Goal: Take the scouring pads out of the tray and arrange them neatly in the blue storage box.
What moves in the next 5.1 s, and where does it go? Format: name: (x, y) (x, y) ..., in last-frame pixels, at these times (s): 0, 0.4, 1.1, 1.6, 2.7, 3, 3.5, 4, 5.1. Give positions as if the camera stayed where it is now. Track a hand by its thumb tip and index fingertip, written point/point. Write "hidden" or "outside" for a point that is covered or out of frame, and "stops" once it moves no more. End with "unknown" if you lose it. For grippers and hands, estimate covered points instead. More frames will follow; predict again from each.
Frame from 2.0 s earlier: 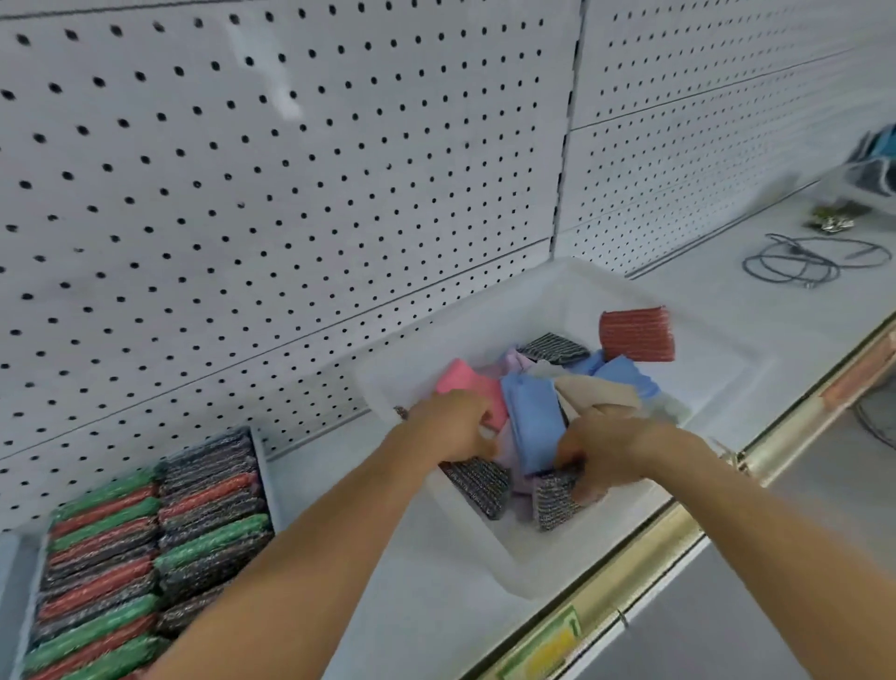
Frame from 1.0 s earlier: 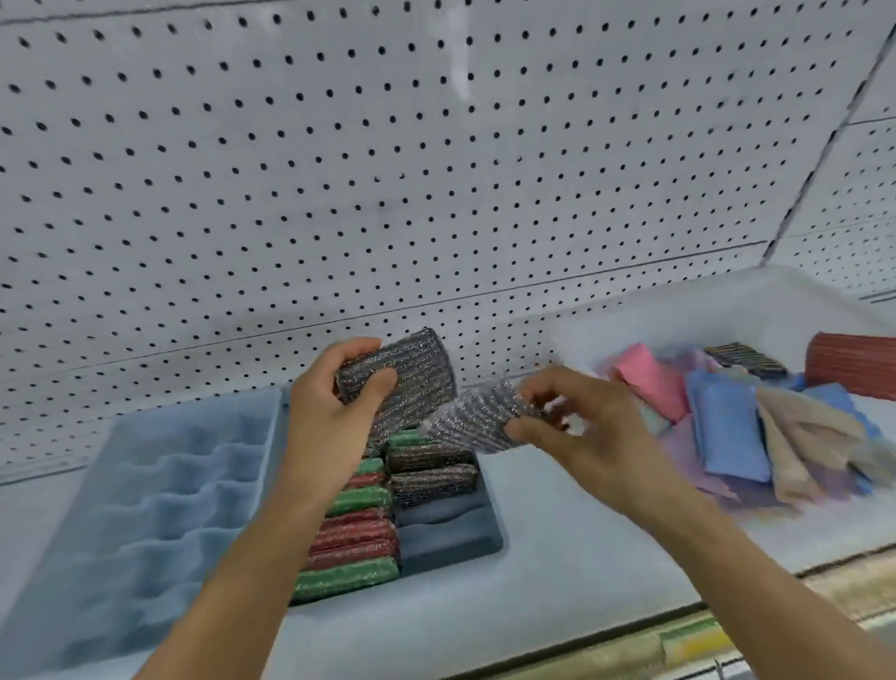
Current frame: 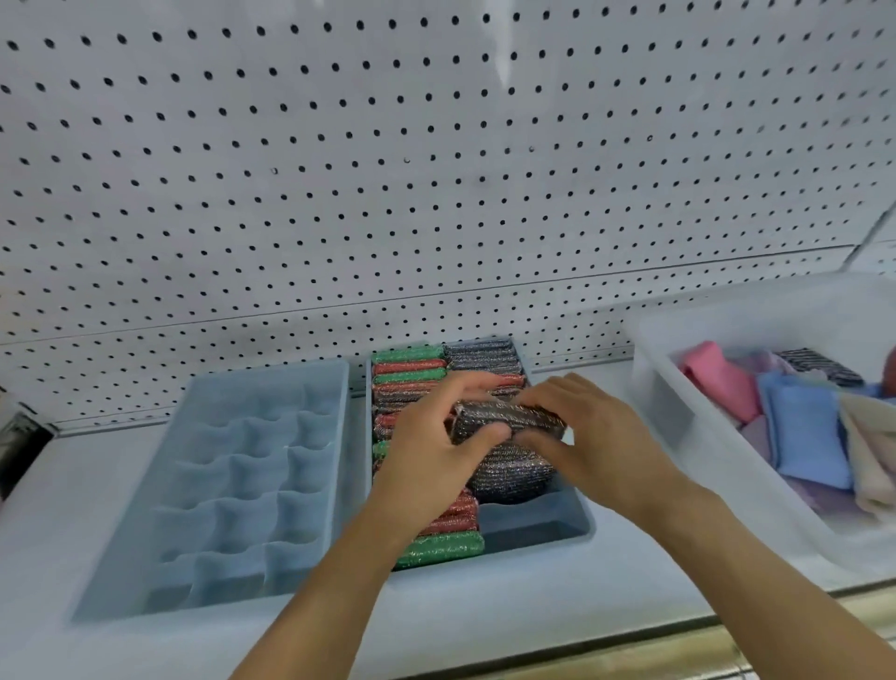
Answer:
dark grey scouring pad: (505, 418) (524, 470) (496, 482) hidden hidden hidden hidden hidden hidden
dark grey scouring pad: (819, 366) (819, 366) (819, 366) (819, 366) (854, 335) (815, 299) (537, 429) (545, 504) (519, 499)
red scouring pad: (889, 370) (889, 370) (889, 370) (889, 370) outside (857, 355) (693, 396) (628, 458) (519, 519)
left hand: (506, 419)/(504, 379) (490, 464)/(495, 450) (489, 461)/(491, 453) (697, 380)/(701, 374) (855, 335)/(833, 333) (834, 296)/(820, 295) (540, 425)/(522, 386) (532, 497)/(546, 472) (520, 449)/(518, 433)
right hand: (515, 434)/(512, 401) (547, 481)/(550, 461) (525, 500)/(525, 497) (722, 402)/(720, 391) outside outside (720, 388)/(740, 399) (637, 467)/(652, 457) (557, 471)/(558, 479)

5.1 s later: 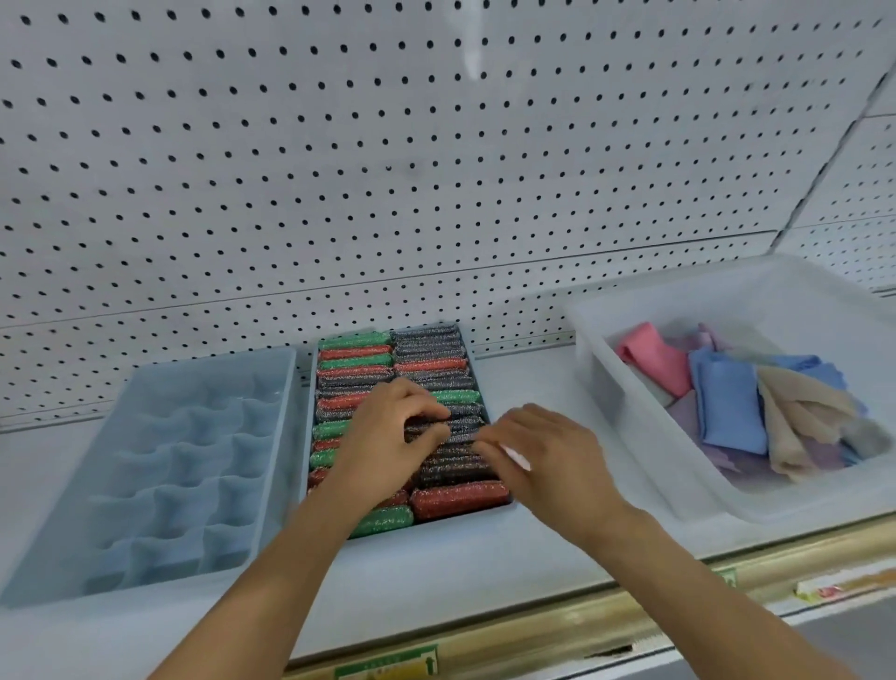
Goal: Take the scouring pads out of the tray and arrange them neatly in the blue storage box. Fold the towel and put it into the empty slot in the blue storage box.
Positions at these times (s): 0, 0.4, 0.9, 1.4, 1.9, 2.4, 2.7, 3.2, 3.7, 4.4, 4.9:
dark grey scouring pad: hidden hidden (641, 383) (548, 392) (444, 498) (434, 509) (438, 506) (457, 507) stops
pink towel: (655, 358) (655, 358) (655, 358) (655, 358) (655, 358) (655, 358) (655, 358) (655, 358) (605, 350) (619, 322) (511, 404)
left hand: (451, 425)/(451, 411) (472, 421)/(463, 386) (473, 422)/(463, 386) (467, 498)/(470, 470) (436, 487)/(447, 472) (397, 490)/(397, 436) (392, 491)/(392, 433) (406, 486)/(410, 430) (612, 389)/(601, 350) (597, 362)/(594, 323) (460, 277)/(450, 290)
right hand: (478, 442)/(482, 451) (640, 380)/(628, 376) (600, 349)/(611, 385) (548, 392)/(559, 382) (458, 482)/(438, 451) (461, 513)/(456, 516) (477, 516)/(463, 521) (593, 460)/(589, 405) (629, 369)/(626, 371) (652, 267)/(632, 285) (508, 381)/(532, 407)

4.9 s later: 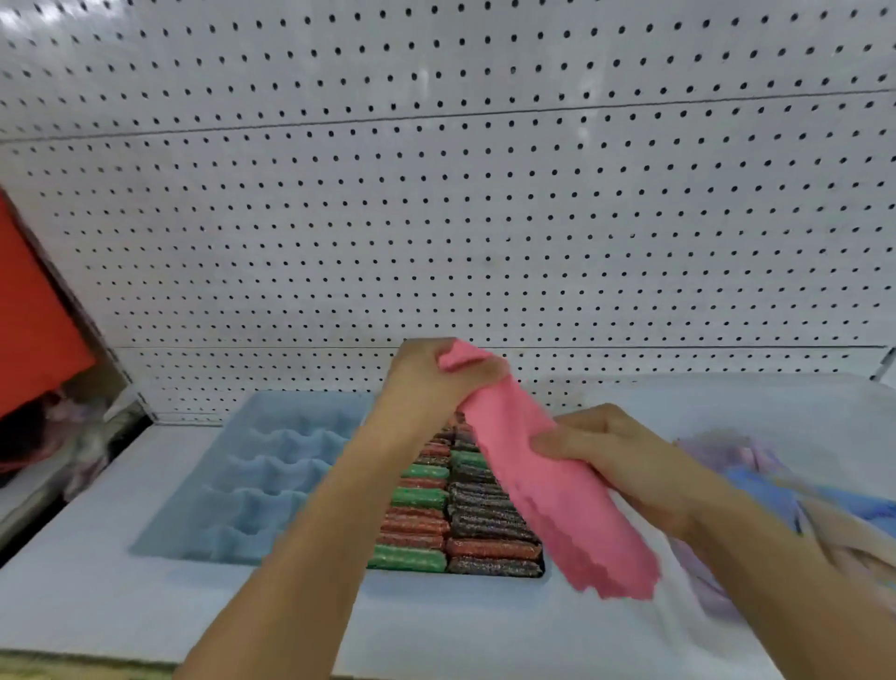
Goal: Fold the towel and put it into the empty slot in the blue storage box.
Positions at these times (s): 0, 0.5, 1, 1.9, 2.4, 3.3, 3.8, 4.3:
pink towel: (546, 477) (366, 445) (261, 428) (236, 406) (208, 384) (202, 426) (272, 396) (271, 420)
left hand: (500, 354)/(492, 363) (321, 389)/(335, 388) (166, 339)/(235, 369) (167, 399)/(182, 388) (167, 396)/(181, 385) (181, 436)/(189, 412) (223, 422)/(225, 387) (228, 463)/(245, 411)
right hand: (527, 446)/(547, 475) (332, 382)/(318, 388) (251, 383)/(208, 398) (198, 400)/(170, 392) (158, 430)/(174, 412) (189, 429)/(185, 409) (263, 411)/(264, 401) (272, 415)/(273, 410)

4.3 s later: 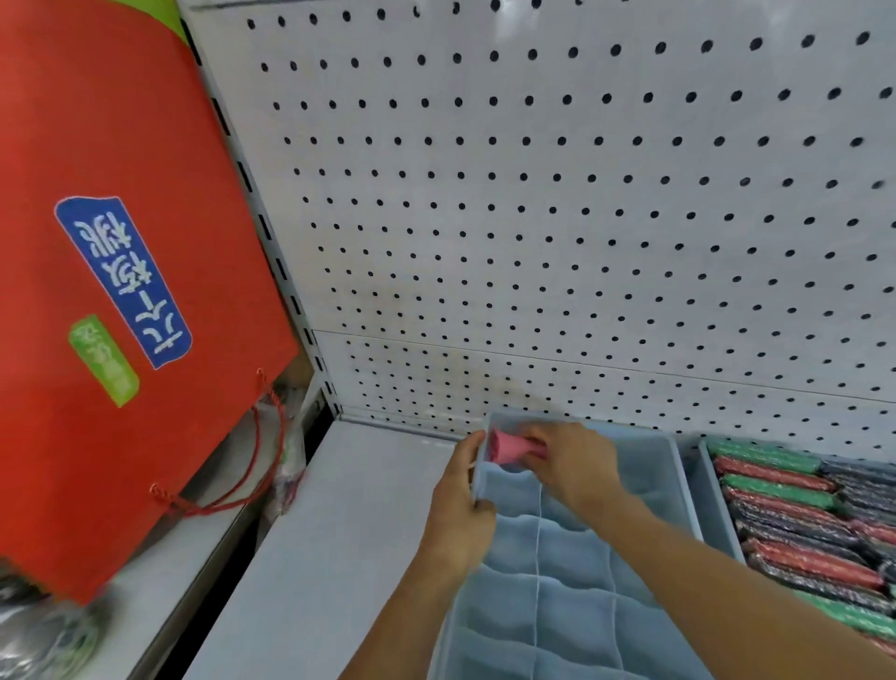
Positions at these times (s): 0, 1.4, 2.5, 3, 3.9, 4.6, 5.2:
blue towel: outside outside outside outside (796, 596) outside outside
left hand: (475, 510)/(486, 437) outside outside outside (727, 463)/(612, 495) (773, 487)/(737, 465) (867, 424)/(860, 426)
right hand: (522, 447)/(515, 434) outside outside outside (887, 540)/(806, 523) outside/(883, 447) outside

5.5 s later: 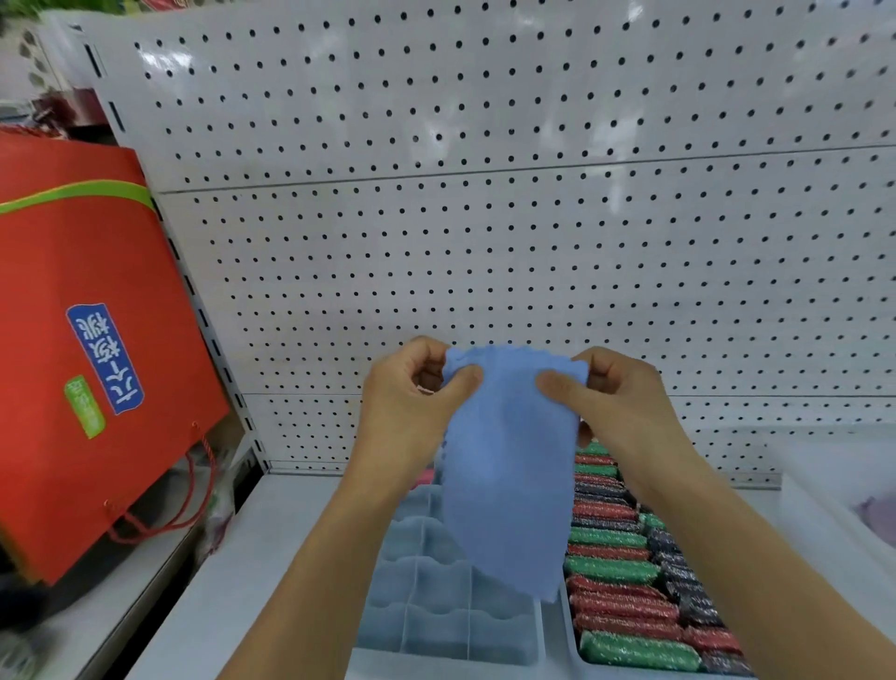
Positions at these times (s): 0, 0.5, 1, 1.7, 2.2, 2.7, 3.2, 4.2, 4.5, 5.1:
blue towel: (510, 463) (522, 426) (510, 401) (481, 441) (501, 440) (488, 428) (490, 454) (416, 450) (407, 478) (408, 512)
left hand: (475, 370)/(468, 372) (476, 321)/(533, 340) (521, 417)/(509, 443) (463, 411)/(485, 414) (454, 394)/(499, 401) (480, 390)/(485, 398) (485, 410)/(499, 426) (392, 452)/(404, 417) (381, 479)/(392, 450) (379, 519)/(375, 462)
right hand: (544, 380)/(560, 395) (502, 354)/(517, 349) (521, 294)/(504, 285) (498, 529)/(484, 469) (507, 408)/(509, 398) (492, 403)/(478, 411) (520, 410)/(485, 424) (431, 447)/(426, 437) (403, 486)/(400, 467) (422, 495)/(416, 494)

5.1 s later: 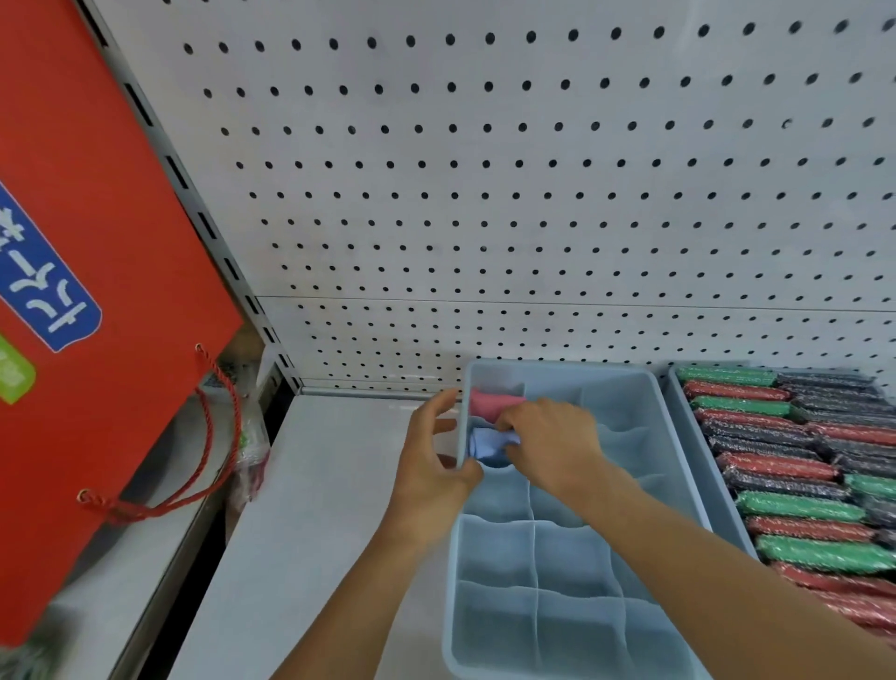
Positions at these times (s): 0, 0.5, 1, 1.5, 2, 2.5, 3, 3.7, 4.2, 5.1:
left hand: (470, 465)/(461, 394) (508, 449)/(493, 412) outside outside outside outside outside outside unknown
right hand: (519, 432)/(506, 428) (526, 458)/(510, 424) outside outside outside outside outside unknown

